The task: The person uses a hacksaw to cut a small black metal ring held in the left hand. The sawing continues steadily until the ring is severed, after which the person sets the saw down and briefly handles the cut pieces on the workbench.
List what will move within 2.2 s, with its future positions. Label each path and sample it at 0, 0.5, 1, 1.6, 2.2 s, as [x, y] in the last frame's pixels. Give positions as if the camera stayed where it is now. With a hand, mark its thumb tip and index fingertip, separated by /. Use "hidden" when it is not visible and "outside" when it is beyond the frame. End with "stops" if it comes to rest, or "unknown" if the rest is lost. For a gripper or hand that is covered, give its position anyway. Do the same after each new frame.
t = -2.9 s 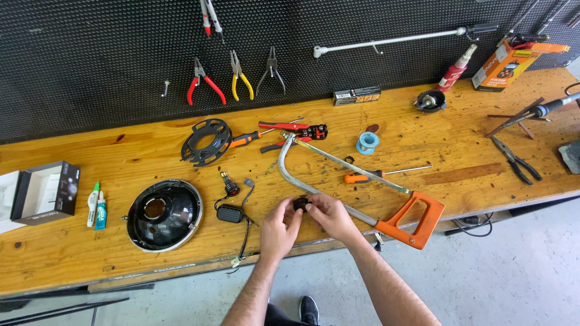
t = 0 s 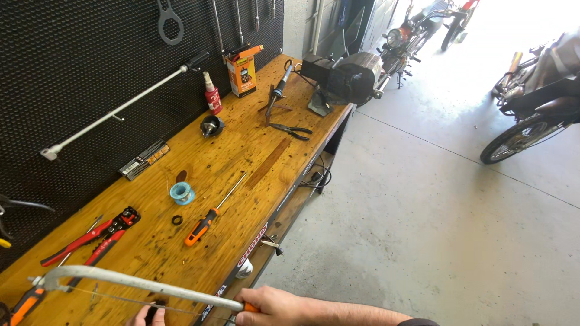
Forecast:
hacksaw with orange handle: [172, 291] [171, 262] [176, 244] [165, 246] [152, 241]
right hand: [239, 319]/[241, 313] [228, 296]/[231, 301] [224, 260]/[231, 274] [204, 250]/[198, 248] [190, 242]/[192, 227]

